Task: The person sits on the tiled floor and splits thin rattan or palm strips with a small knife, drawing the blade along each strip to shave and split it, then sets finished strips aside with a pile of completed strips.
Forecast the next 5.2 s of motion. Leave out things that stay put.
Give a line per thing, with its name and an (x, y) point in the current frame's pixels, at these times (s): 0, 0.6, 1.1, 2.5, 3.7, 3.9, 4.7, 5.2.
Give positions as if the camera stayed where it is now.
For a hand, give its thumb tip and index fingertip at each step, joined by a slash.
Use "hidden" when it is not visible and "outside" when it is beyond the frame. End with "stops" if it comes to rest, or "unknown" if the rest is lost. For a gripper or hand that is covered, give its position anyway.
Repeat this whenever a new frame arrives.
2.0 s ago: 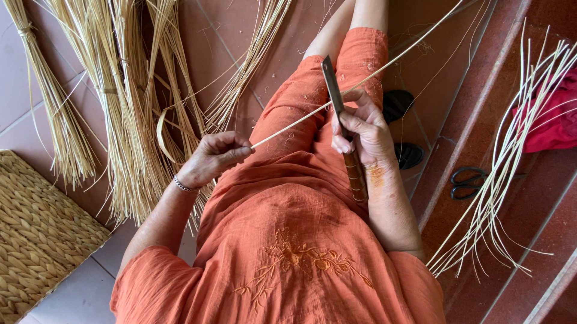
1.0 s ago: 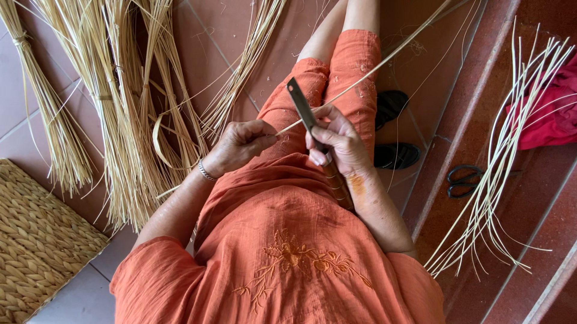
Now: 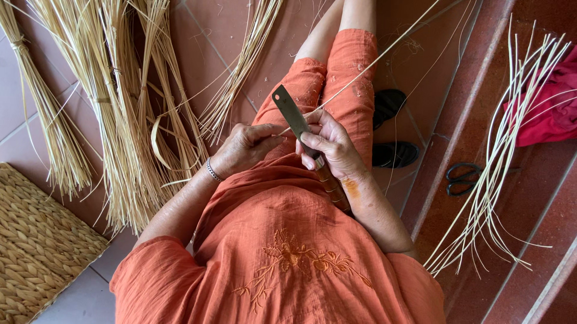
knife with wooden handle: (311, 150) (357, 124) (313, 147) (339, 137) (374, 130) (370, 135) (348, 149) (352, 132)
thin pale rattan strip: (305, 119) (283, 124) (291, 125) (256, 150) (253, 101) (252, 94) (380, 48) (399, 62)
left hand: (279, 143)/(283, 133) (247, 146)/(254, 143) (276, 140)/(282, 132) (275, 150)/(284, 141) (305, 139)/(304, 129) (266, 105)/(274, 91) (299, 108)/(301, 109) (277, 140)/(281, 135)
right hand: (305, 134)/(306, 122) (361, 103)/(361, 90) (306, 133)/(305, 120) (333, 118)/(338, 108) (386, 109)/(379, 83) (382, 115)/(378, 91) (351, 136)/(344, 102) (353, 115)/(354, 85)

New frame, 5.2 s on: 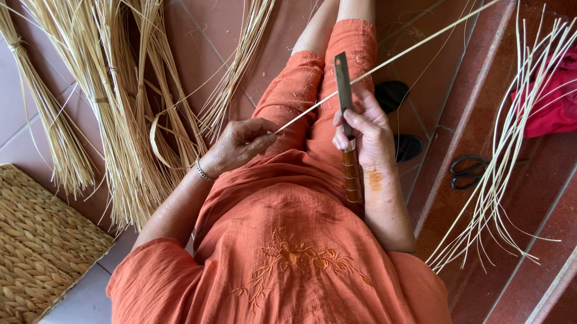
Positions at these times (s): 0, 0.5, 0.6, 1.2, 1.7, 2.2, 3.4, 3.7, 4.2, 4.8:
knife with wooden handle: (349, 131) (308, 154) (314, 147) (307, 151) (314, 149) (324, 141) (343, 129) (316, 145) (330, 138) (333, 137)
thin pale rattan strip: (397, 58) (366, 70) (372, 71) (351, 74) (365, 71) (352, 80) (370, 83) (359, 85) (348, 96) (345, 99)
left hand: (274, 138)/(278, 133) (282, 142)/(284, 139) (280, 145)/(281, 142) (282, 141)/(285, 136) (278, 143)/(282, 142) (271, 149)/(275, 148) (258, 148)/(265, 153) (278, 142)/(282, 136) (274, 147)/(277, 145) (267, 149)/(271, 148)
right hand: (350, 113)/(351, 82) (302, 141)/(298, 130) (308, 135)/(307, 124) (300, 140)/(300, 129) (304, 134)/(305, 124) (317, 122)/(319, 112) (340, 112)/(344, 102) (310, 132)/(312, 122) (325, 121)/(330, 111) (328, 121)/(332, 111)

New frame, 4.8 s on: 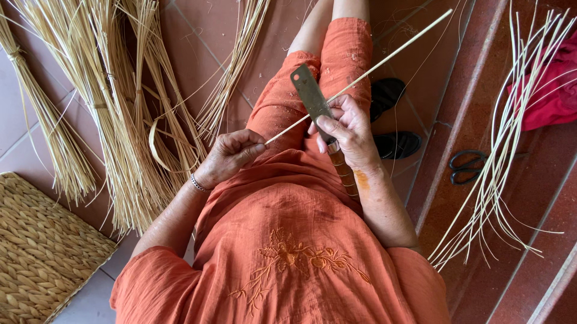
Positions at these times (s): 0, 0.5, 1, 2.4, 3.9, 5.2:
knife with wooden handle: (327, 133) (308, 144) (324, 134) (309, 146) (325, 139) (398, 120)
thin pale rattan strip: (338, 95) (306, 112) (294, 126) (256, 152) (255, 153) (312, 118)
left hand: (262, 149)/(266, 147) (273, 141)/(278, 138) (263, 148)/(268, 149) (276, 149)/(278, 141) (270, 149)/(272, 143) (262, 140)/(264, 140)
right hand: (322, 117)/(325, 107) (299, 131)/(300, 122) (317, 120)/(321, 112) (301, 134)/(303, 124) (317, 123)/(317, 113) (412, 90)/(406, 70)

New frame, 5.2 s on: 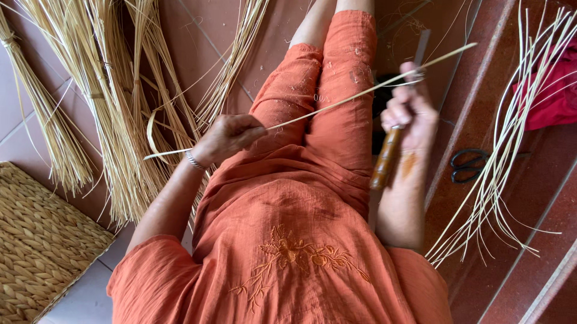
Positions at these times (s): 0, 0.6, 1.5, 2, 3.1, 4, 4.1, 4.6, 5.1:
knife with wooden handle: (400, 117) (334, 137) (338, 138) (520, 164) (488, 247) (466, 254) (469, 248) (478, 257) (439, 166)
thin pale rattan strip: (314, 113) (397, 60) (370, 65) (518, 111) outside (565, 207) (551, 182) (507, 167) hidden
left hand: (262, 135)/(265, 135) (282, 132)/(283, 130) (277, 135)/(279, 133) (298, 129)/(303, 119) (308, 130)/(314, 120) (310, 138)/(317, 125) (310, 137)/(318, 125) (309, 130)/(315, 120) (243, 31)/(245, 31)
right hand: (416, 87)/(410, 67) (332, 120)/(321, 102) (334, 123)/(333, 93) (548, 134)/(555, 110) (484, 251)/(499, 237) (463, 258)/(479, 247) (469, 255)/(483, 240) (471, 244)/(489, 228) (447, 141)/(444, 120)

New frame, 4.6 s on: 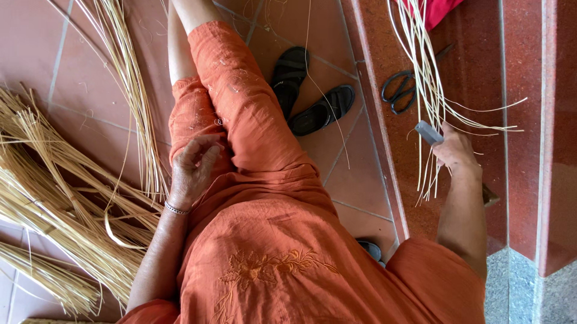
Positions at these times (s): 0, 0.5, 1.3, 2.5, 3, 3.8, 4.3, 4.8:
knife with wooden handle: (448, 156) (348, 107) (246, 75) (223, 106) (216, 155) (223, 141) (215, 164) (221, 156)
long thin pale rattan strip: hidden hidden (115, 57) outside (204, 28) (209, 37) (236, 16) (234, 18)
left hand: (216, 149)/(216, 138) (113, 104)/(117, 102) (124, 88)/(123, 89) (173, 165)/(180, 156) (185, 156)/(186, 147) (185, 175)/(185, 167) (189, 170)/(197, 165) (191, 176)/(196, 171)
right hand: (435, 149)/(445, 124) (340, 82)/(329, 65) (235, 51)/(220, 44) (210, 89)/(189, 62) (201, 149)/(188, 134) (207, 134)/(202, 120) (200, 158)/(189, 146) (204, 150)/(200, 139)

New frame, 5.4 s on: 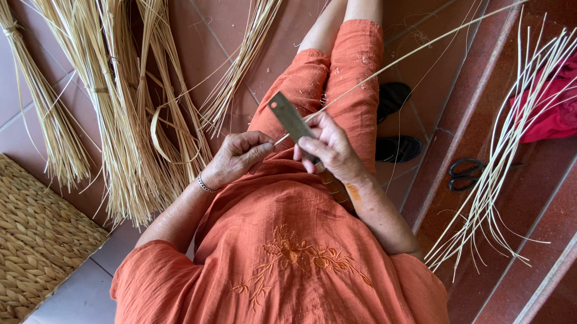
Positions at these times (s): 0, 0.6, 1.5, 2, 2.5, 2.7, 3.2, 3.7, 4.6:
knife with wooden handle: (311, 153) (341, 133) (336, 129) (323, 136) (326, 135) (337, 133) (326, 140) (346, 131) (351, 132)
long thin pale rattan strip: (406, 57) (418, 65) (408, 77) (376, 78) (361, 85) (362, 90) (342, 100) (314, 119) (245, 156)
left hand: (269, 148)/(275, 149) (254, 152)/(260, 156) (233, 139)/(237, 129) (288, 126)/(285, 125) (276, 139)/(274, 139) (269, 142)/(269, 140) (281, 141)/(281, 141) (260, 151)/(264, 149) (263, 150)/(266, 148)
right hand: (305, 138)/(305, 127) (337, 115)/(342, 107) (334, 107)/(338, 102) (314, 118)/(317, 112) (321, 117)/(324, 110) (333, 113)/(337, 106) (319, 122)/(325, 114) (343, 113)/(349, 105) (349, 114)/(355, 106)

